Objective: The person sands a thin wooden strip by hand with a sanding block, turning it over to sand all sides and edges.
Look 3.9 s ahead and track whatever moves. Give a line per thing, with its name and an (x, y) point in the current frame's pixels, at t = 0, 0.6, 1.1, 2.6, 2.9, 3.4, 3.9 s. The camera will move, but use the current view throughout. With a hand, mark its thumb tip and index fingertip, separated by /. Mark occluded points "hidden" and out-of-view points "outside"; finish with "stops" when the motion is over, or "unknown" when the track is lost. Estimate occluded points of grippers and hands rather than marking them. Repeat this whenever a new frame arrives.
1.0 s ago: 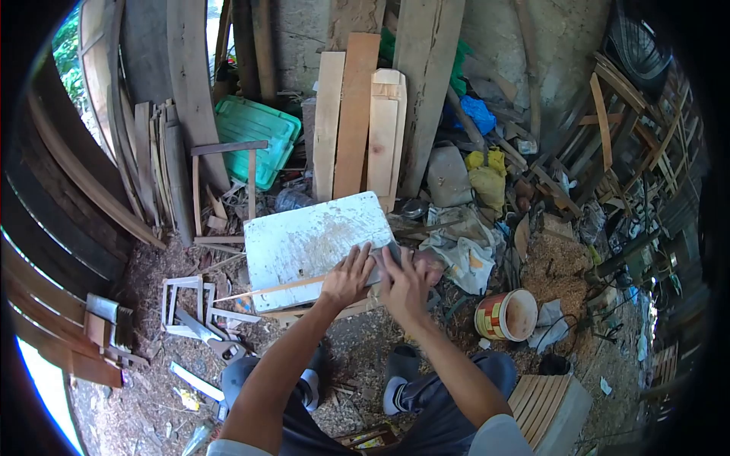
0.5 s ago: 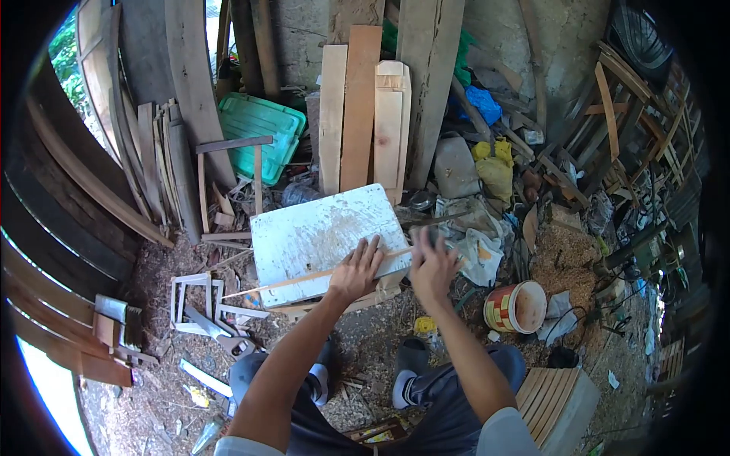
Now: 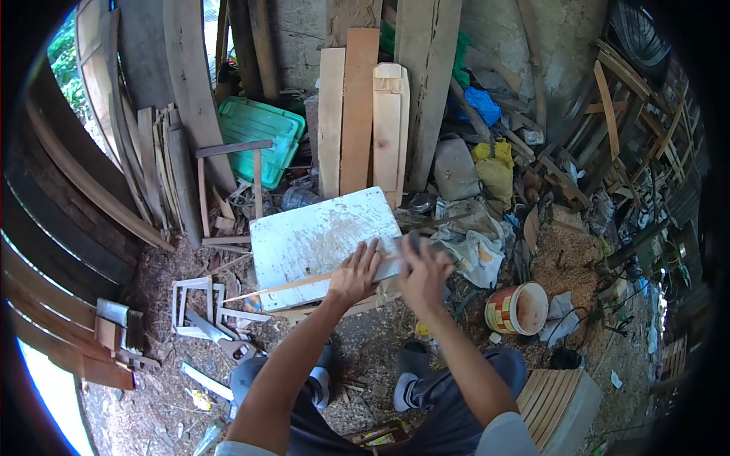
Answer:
thin wooden strip: (317, 278) (316, 279) (320, 278) (322, 300) (323, 289) (412, 222) (407, 227)
reddish-brown sanding block: (412, 250) (404, 251) (420, 250) (461, 201) stops
left hand: (373, 286)/(376, 254) (375, 285)/(376, 252) (375, 287)/(376, 253) (407, 243)/(413, 223) (409, 241)/(417, 215) (408, 225)/(412, 225) (405, 230)/(413, 210)
right hand: (405, 265)/(406, 238) (402, 266)/(403, 241) (411, 262)/(417, 239) (427, 215)/(454, 185) (444, 205)/(451, 188) (445, 206)/(449, 195) (443, 208)/(449, 198)

